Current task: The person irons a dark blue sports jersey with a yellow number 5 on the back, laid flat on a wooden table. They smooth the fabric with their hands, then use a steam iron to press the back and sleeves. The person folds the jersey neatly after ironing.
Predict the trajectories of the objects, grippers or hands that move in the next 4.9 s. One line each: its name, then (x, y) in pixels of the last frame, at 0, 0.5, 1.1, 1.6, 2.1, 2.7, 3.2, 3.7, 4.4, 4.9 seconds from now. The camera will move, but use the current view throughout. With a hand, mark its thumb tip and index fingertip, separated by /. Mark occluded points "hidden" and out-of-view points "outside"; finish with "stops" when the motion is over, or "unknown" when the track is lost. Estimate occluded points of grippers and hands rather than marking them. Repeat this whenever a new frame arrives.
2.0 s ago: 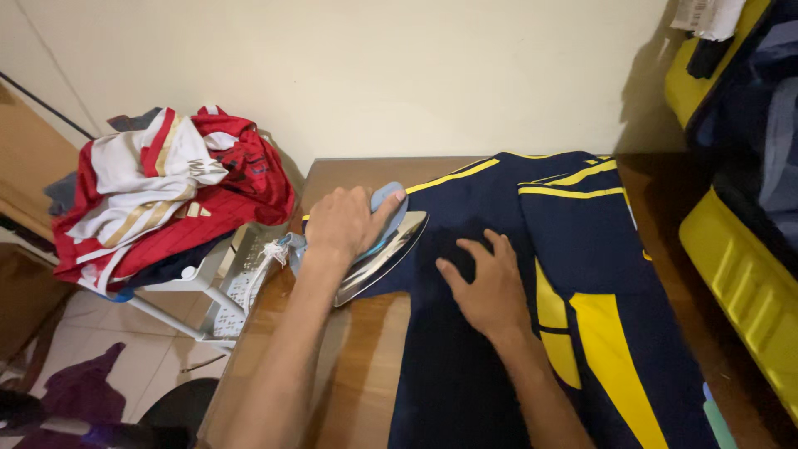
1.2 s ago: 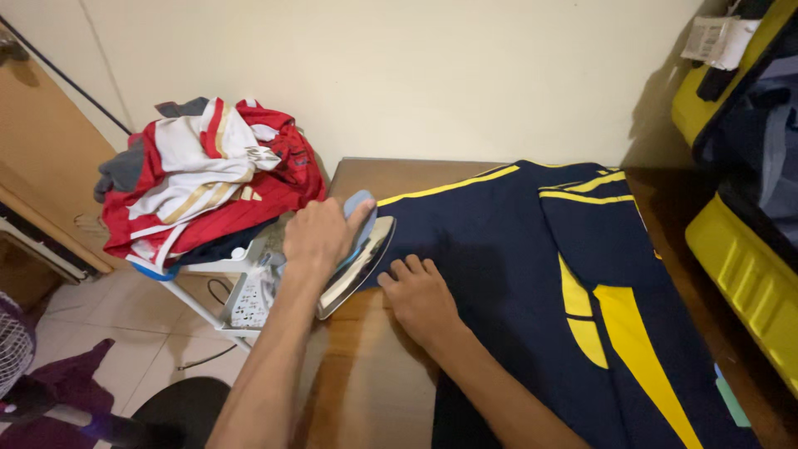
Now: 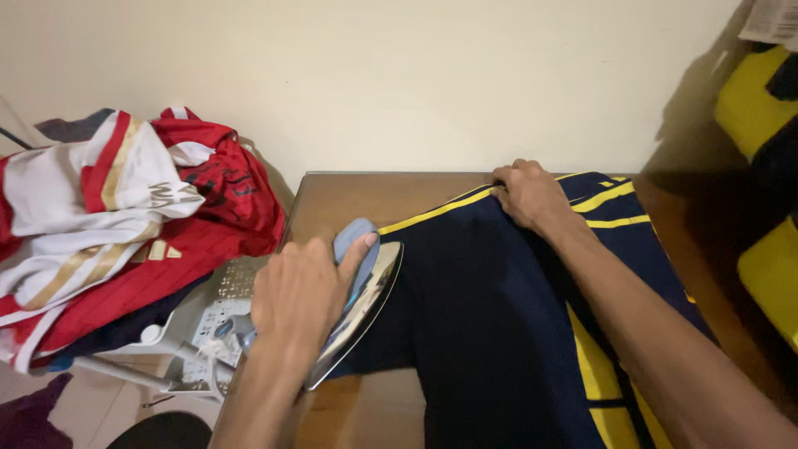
blue steam iron: (349, 303) (352, 297) (348, 294) (347, 298) (361, 301) (386, 283) (398, 282) (394, 262) (416, 277) (430, 279)
left hand: (372, 236)/(326, 256) (376, 244)/(331, 262) (375, 247)/(329, 264) (372, 246)/(325, 267) (396, 250)/(344, 261) (418, 238)/(368, 250) (428, 241)/(382, 241) (433, 206)/(389, 228) (461, 234)/(419, 239) (459, 236)/(430, 224)
right hand: (496, 190)/(496, 182) (491, 181)/(487, 175) (502, 207)/(517, 204) (489, 207)/(512, 191) (459, 258)/(480, 226) (470, 257)/(483, 230) (471, 257)/(484, 231) (469, 256)/(482, 230) (481, 252)/(480, 229) (485, 252)/(482, 230)

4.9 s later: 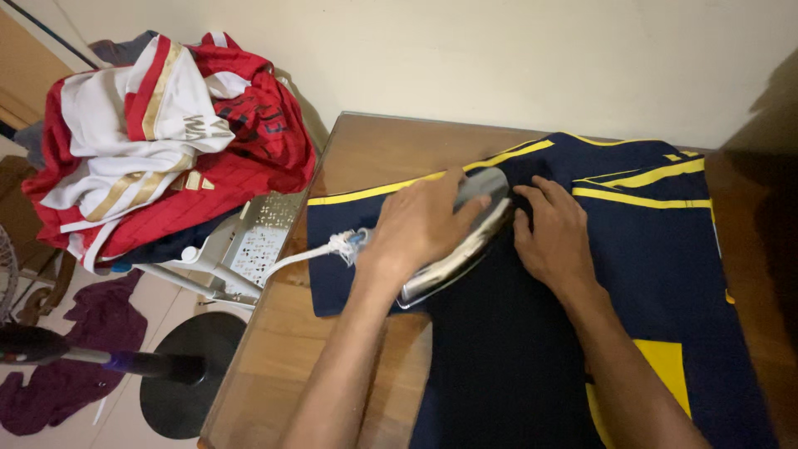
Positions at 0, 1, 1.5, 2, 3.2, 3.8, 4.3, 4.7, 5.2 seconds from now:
blue steam iron: (451, 237) (431, 239) (397, 215) (356, 231) (360, 270) (355, 281) (362, 273) (389, 231) (398, 255)
left hand: (488, 196)/(459, 178) (454, 204)/(446, 173) (410, 176)/(398, 151) (362, 197)/(354, 179) (389, 243)/(365, 250) (376, 257)/(355, 257) (382, 251)/(364, 249) (410, 178)/(388, 199) (426, 212)/(400, 232)

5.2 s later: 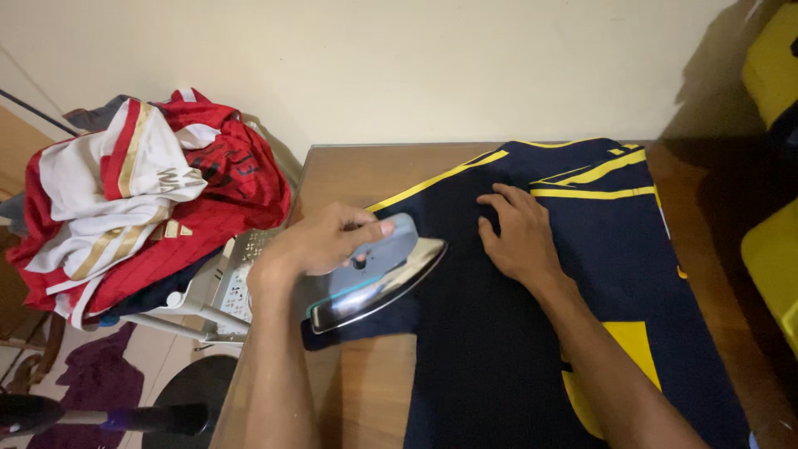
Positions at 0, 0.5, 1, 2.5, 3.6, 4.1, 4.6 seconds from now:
blue steam iron: (372, 272) (379, 244) (376, 238) (377, 229) (366, 231) (388, 233) (399, 234)
navy jersey with yellow stripes: (539, 292) (539, 292) (539, 292) (544, 274) (533, 274) (533, 274) (535, 263)
left hand: (391, 229)/(373, 251) (391, 187)/(379, 205) (390, 178)/(369, 197) (395, 169)/(376, 188) (390, 171)/(375, 186) (399, 164)/(381, 202) (432, 179)/(405, 194)
right hand: (483, 223)/(484, 201) (483, 222)/(486, 198) (569, 161)/(572, 138) (520, 128)/(522, 123) (494, 172)/(505, 134) (521, 151)/(541, 130) (522, 127)/(531, 128)

